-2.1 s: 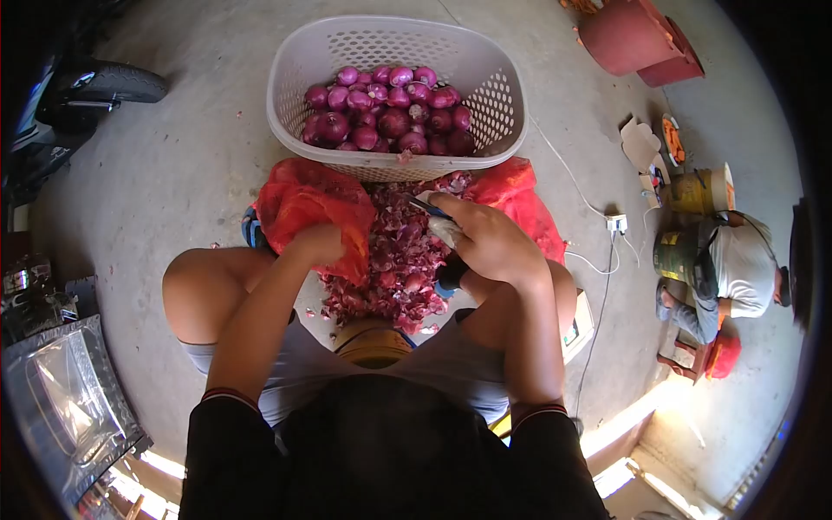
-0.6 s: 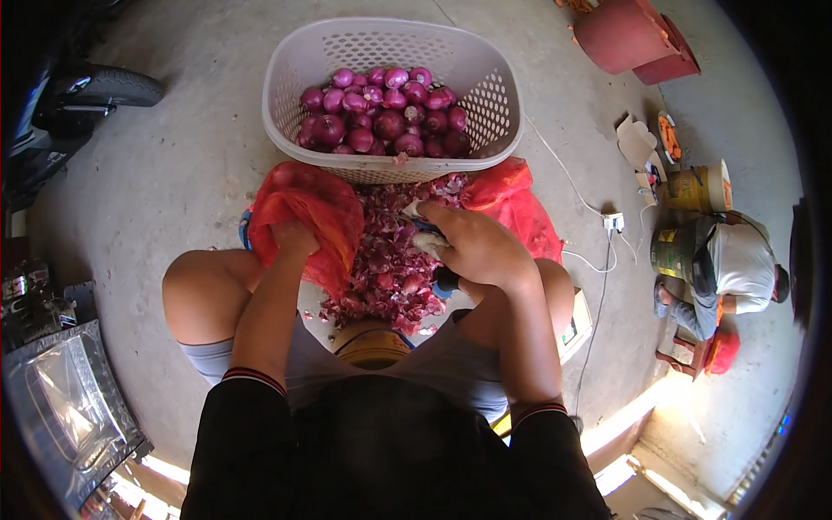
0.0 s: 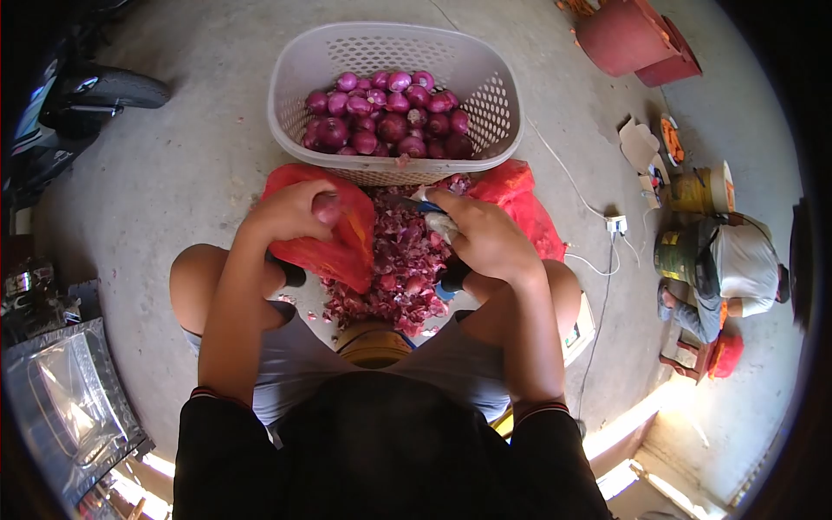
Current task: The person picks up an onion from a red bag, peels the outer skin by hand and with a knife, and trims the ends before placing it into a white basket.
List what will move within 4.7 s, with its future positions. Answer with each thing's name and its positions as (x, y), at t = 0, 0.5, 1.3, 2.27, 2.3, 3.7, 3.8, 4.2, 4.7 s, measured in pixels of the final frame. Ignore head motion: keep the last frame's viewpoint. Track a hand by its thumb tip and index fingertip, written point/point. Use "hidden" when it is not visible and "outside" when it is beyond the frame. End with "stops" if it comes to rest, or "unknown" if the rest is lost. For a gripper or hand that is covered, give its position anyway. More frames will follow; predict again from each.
red onion: (326, 205) (377, 197) (376, 189) (358, 172) (357, 171) (360, 166) (373, 172) (370, 176) (368, 176)
small knife with blue handle: (420, 205) (430, 190) (417, 197) (412, 221) (414, 218) (437, 171) (432, 179) (412, 183) (400, 191)
left hand: (327, 237)/(338, 193) (363, 231)/(386, 154) (374, 229)/(384, 151) (343, 164)/(364, 136) (340, 162)/(364, 136) (323, 156)/(365, 145) (328, 162)/(374, 148) (342, 172)/(380, 152) (346, 187)/(355, 147)
right hand: (448, 225)/(433, 192) (400, 235)/(420, 191) (401, 221)/(408, 201) (408, 246)/(404, 220) (415, 244)/(408, 219) (432, 204)/(441, 160) (413, 209)/(431, 175) (389, 206)/(416, 184) (380, 206)/(400, 195)

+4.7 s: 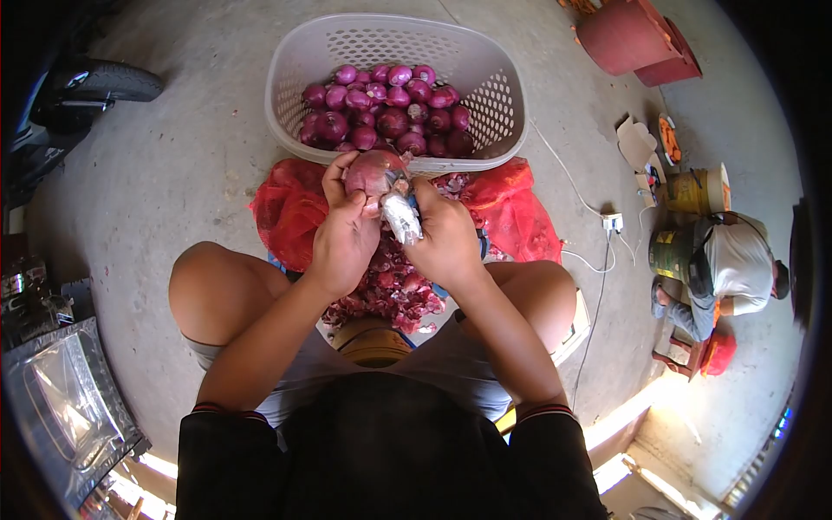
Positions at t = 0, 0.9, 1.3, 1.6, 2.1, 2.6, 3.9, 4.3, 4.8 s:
small knife with blue handle: (408, 195) (421, 198) (457, 188) (446, 195) (451, 201) (442, 184) (420, 217) (437, 196) (415, 197)
left hand: (354, 191)/(362, 147) (341, 170)/(365, 131) (382, 193)/(368, 131) (390, 196)/(385, 143) (370, 181)/(367, 136) (394, 192)/(367, 134) (345, 155)/(376, 150) (343, 151)/(370, 144) (338, 150)/(383, 147)
right hand: (388, 211)/(408, 198) (447, 224)/(438, 197) (438, 225)/(454, 182) (405, 221)/(443, 147) (448, 230)/(457, 189) (447, 224)/(444, 176) (425, 241)/(416, 199) (442, 226)/(437, 186) (420, 221)/(430, 163)

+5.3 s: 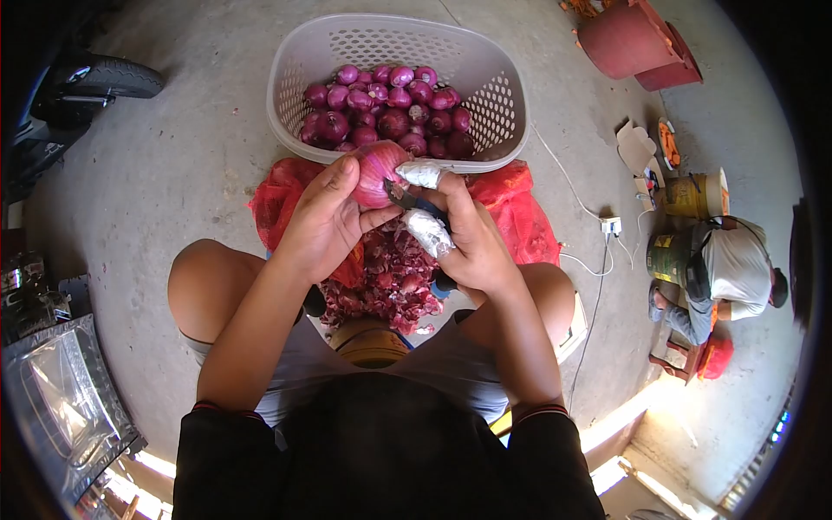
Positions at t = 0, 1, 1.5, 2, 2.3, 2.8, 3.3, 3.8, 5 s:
red onion: (381, 174) (375, 172) (380, 176) (383, 179) (380, 175) (380, 180) (384, 186) (382, 191) (385, 196)
small knife with blue handle: (417, 203) (429, 200) (422, 200) (436, 187) (445, 166) (436, 195) (444, 171) (427, 200) (445, 180)
left hand: (343, 154)/(387, 150) (333, 155)/(378, 147) (347, 161)/(387, 147) (351, 162)/(390, 150) (350, 163)/(381, 138) (382, 190)/(380, 142) (390, 216)/(385, 145) (382, 215)/(385, 142) (388, 230)/(389, 151)
right hand: (416, 230)/(423, 175) (417, 223)/(428, 167) (416, 232)/(418, 179) (424, 208)/(427, 163) (439, 192)/(454, 139) (429, 219)/(428, 175) (447, 202)/(446, 152) (421, 223)/(424, 163) (440, 196)/(443, 158)

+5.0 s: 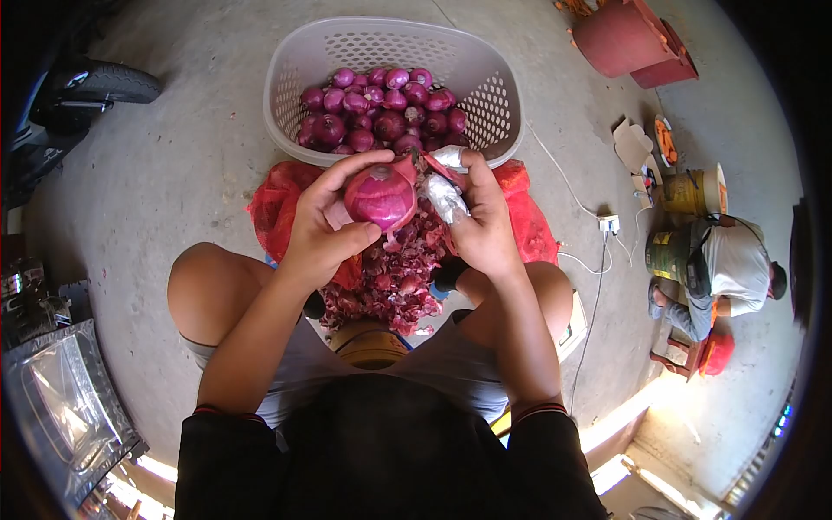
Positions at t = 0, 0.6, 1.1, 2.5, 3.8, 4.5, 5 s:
red onion: (380, 196) (366, 192) (379, 184) (370, 182) (372, 185) stops
small knife with blue handle: (439, 179) (447, 184) (424, 185) (424, 208) stops
left hand: (383, 229)/(383, 152) (383, 228)/(365, 150) (372, 202)/(371, 140) (336, 166)/(364, 139) (341, 168)/(372, 142) (351, 175)/(374, 144) (345, 177)/(375, 143)
right hand: (434, 196)/(437, 158) (436, 218)/(435, 162) (419, 206)/(423, 163) (428, 231)/(422, 179) (421, 232)/(418, 181) (409, 234)/(405, 183) (415, 226)/(411, 175)

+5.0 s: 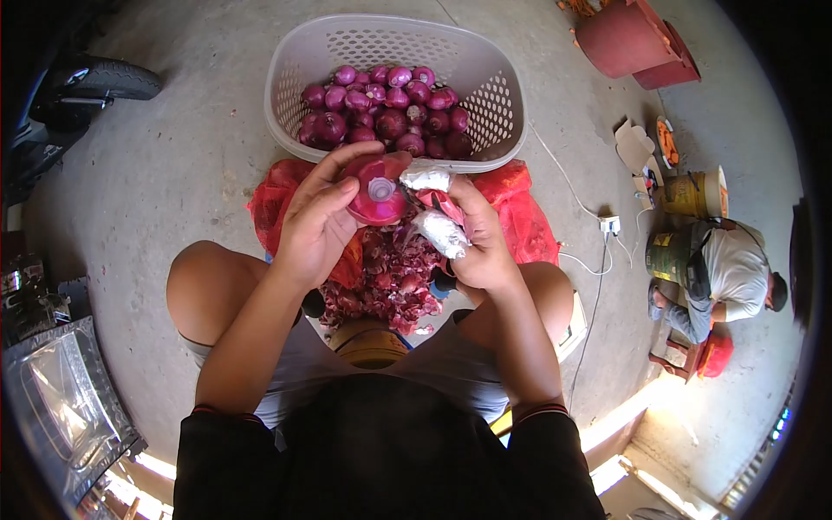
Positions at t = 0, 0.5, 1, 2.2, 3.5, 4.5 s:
red onion: (374, 190) (373, 191) (373, 189) (361, 190) (346, 183) (357, 183)
small knife with blue handle: (424, 208) (420, 218) (415, 212) (407, 214) (456, 169) (437, 185)
left hand: (347, 177)/(378, 142) (354, 183)/(378, 144) (347, 183)/(377, 142) (388, 219)/(365, 152) (337, 197)/(352, 134) (321, 168)/(363, 137)
right hand: (418, 228)/(415, 175) (420, 240)/(413, 177) (425, 237)/(412, 185) (411, 242)/(404, 185) (451, 194)/(459, 150) (437, 222)/(439, 183)

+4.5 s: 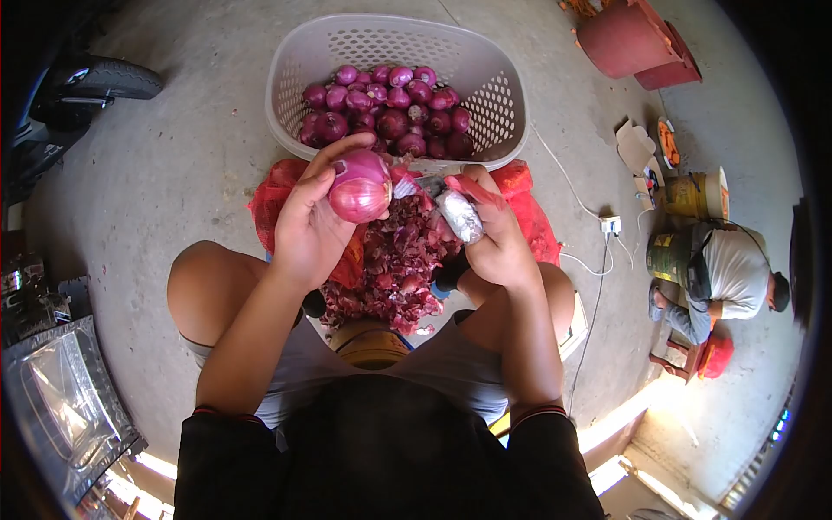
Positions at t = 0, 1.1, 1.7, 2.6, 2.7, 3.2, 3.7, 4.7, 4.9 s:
red onion: (359, 185) (376, 195) (382, 201) (380, 201) (380, 200) (350, 178) (366, 190) (386, 211) (387, 211)
small knife with blue handle: (439, 186) (421, 204) (425, 205) (420, 209) (427, 204) (450, 205) (447, 206) (428, 207) (433, 213)
left hand: (322, 169)/(365, 137) (346, 178)/(381, 146) (372, 195)/(391, 156) (374, 193)/(392, 157) (372, 192)/(391, 156) (349, 187)/(358, 136) (358, 191)/(375, 152) (369, 224)/(396, 164) (368, 223)/(397, 163)
right hand: (439, 223)/(441, 184) (395, 233)/(417, 213) (406, 233)/(427, 216) (411, 240)/(433, 232) (412, 232)/(430, 216) (430, 244)/(444, 174) (435, 233)/(443, 189) (422, 235)/(424, 220) (428, 239)/(427, 223)

